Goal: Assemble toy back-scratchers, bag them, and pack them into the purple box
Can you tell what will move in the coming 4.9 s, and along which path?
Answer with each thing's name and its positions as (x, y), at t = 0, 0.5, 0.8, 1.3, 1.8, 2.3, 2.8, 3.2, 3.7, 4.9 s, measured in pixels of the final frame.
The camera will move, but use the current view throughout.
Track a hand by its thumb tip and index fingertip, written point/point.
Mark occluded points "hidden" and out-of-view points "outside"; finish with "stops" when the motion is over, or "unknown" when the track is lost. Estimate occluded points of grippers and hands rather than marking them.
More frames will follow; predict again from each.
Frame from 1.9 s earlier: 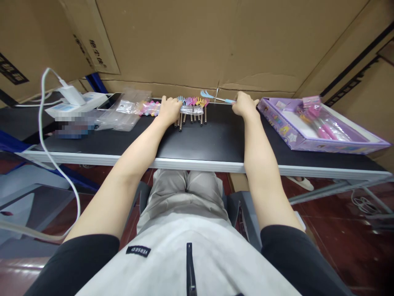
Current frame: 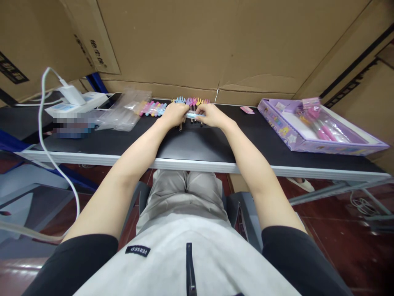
blue back-scratcher with blue handle: (182, 113) (184, 112) (181, 112) (173, 112) (176, 110) (183, 110) (191, 106) (212, 103) (211, 115) (210, 116)
clear plastic bag: (165, 110) (167, 110) (167, 110) (168, 110) (174, 108) (182, 108) (191, 106) (212, 102) (213, 113) (213, 114)
left hand: (183, 114)/(187, 113) (179, 112)/(183, 112) (182, 112)/(186, 112) (182, 113)/(188, 113) (190, 110)/(193, 116) (195, 111)/(198, 116) (194, 113)/(201, 100) (184, 109)/(185, 101) (178, 109)/(181, 109) (178, 114)/(179, 117)
right hand: (193, 119)/(195, 117) (201, 115)/(206, 115) (192, 116)/(200, 113) (191, 118)/(201, 116) (197, 106)/(203, 110) (187, 115)/(200, 122) (193, 110)/(202, 111) (211, 110)/(215, 109) (215, 119)/(218, 121) (211, 112)/(215, 113)

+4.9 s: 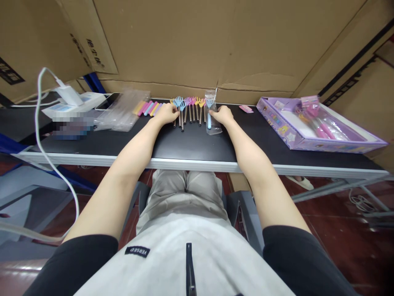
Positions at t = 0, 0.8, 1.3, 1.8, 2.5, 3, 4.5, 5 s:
blue back-scratcher with blue handle: (209, 115) (212, 111) (202, 100) (200, 103) (192, 109) (181, 114) (165, 119) (164, 120)
clear plastic bag: (212, 113) (212, 110) (200, 103) (199, 106) (194, 108) (184, 113) (170, 118) (169, 119)
left hand: (177, 113)/(178, 116) (178, 107)/(180, 110) (191, 105)/(192, 102) (190, 114)/(196, 104) (175, 115)/(184, 108) (173, 116)/(173, 108) (203, 113)/(203, 103) (203, 114)/(203, 104)
right hand: (209, 112)/(214, 113) (213, 111)/(212, 112) (195, 107)/(197, 106) (192, 109)/(193, 108) (215, 105)/(216, 103) (212, 107)/(211, 106) (252, 108)/(253, 108) unknown

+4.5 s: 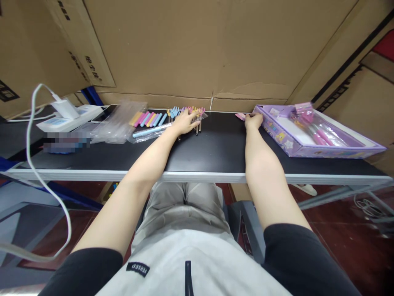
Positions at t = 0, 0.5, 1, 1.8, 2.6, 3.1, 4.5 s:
pink label card: (241, 116) (242, 115) (242, 114) (227, 100) (203, 111) (204, 114) (203, 117)

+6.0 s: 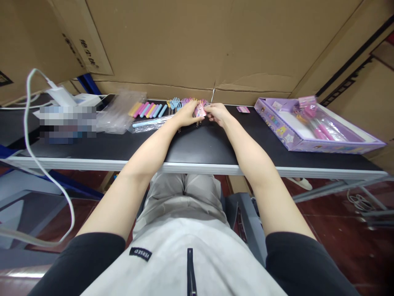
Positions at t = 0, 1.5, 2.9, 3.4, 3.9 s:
blue back-scratcher with blue handle: (160, 121) (162, 121) (159, 94) (161, 94) (169, 95)
clear plastic bag: (166, 120) (166, 120) (157, 91) (160, 91) (167, 92)
pink label card: (200, 110) (199, 109) (128, 60) (128, 67) (139, 70)
right hand: (202, 109)/(204, 110) (203, 109)/(204, 111) (177, 117)/(190, 115) (176, 116)/(187, 116) (184, 114)/(194, 116)

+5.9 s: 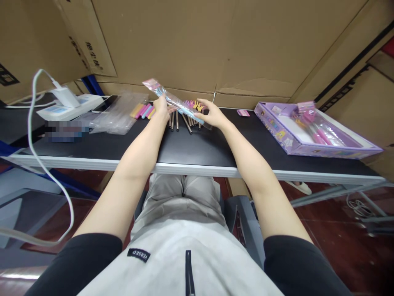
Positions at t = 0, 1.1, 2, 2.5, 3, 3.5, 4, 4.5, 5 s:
blue back-scratcher with blue handle: (179, 106) (268, 72) (319, 121) (321, 126) stops
clear plastic bag: (177, 104) (265, 67) (318, 119) (320, 125) stops
pink label card: (151, 84) (250, 45) (308, 104) stops
blue claw on metal rod: hidden hidden hidden (177, 116) (177, 116) (176, 112) (202, 107) (209, 105) (214, 104)
blue handle sleeve: hidden (160, 112) (160, 112) (160, 112) (160, 112) (160, 112) (160, 112) (164, 110) (170, 103)
left hand: (165, 92)/(167, 93) (178, 97)/(180, 98) (182, 102)/(182, 101) (181, 102)/(183, 100) (166, 104)/(169, 106) (179, 124)/(175, 122) (191, 124)/(188, 123) (170, 112)/(168, 108) (166, 109)/(165, 107)
right hand: (191, 116)/(193, 102) (275, 90)/(277, 74) (321, 136)/(326, 123) (309, 130)/(314, 134) (257, 93)/(262, 86) (203, 116)/(202, 117) (192, 104)/(199, 112) (205, 93)/(209, 106) (213, 89)/(212, 101)

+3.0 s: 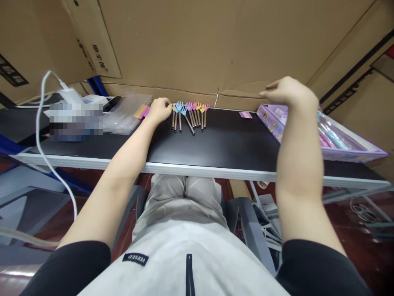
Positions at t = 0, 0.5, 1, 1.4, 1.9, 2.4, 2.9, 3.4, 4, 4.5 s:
blue claw on metal rod: (180, 114) (179, 113) (206, 108) (213, 107) (217, 105) (227, 103) (228, 104) (226, 104) (221, 105) (218, 107)
blue handle sleeve: (164, 113) (164, 113) (164, 113) (168, 110) (173, 104) (180, 107) (189, 111) (189, 112) (192, 111) (196, 112)
left hand: (170, 105)/(172, 106) (182, 125)/(178, 123) (194, 125)/(191, 124) (173, 113)/(172, 109) (169, 110)/(168, 108) unknown
right hand: (261, 95)/(265, 88) (206, 117)/(205, 118) (196, 105)/(203, 113) (209, 94)/(213, 107) (217, 90)/(215, 103) (228, 88)/(225, 101) (233, 92)/(228, 103) (229, 90)/(228, 103) (224, 92)/(222, 105) (215, 93)/(216, 109)

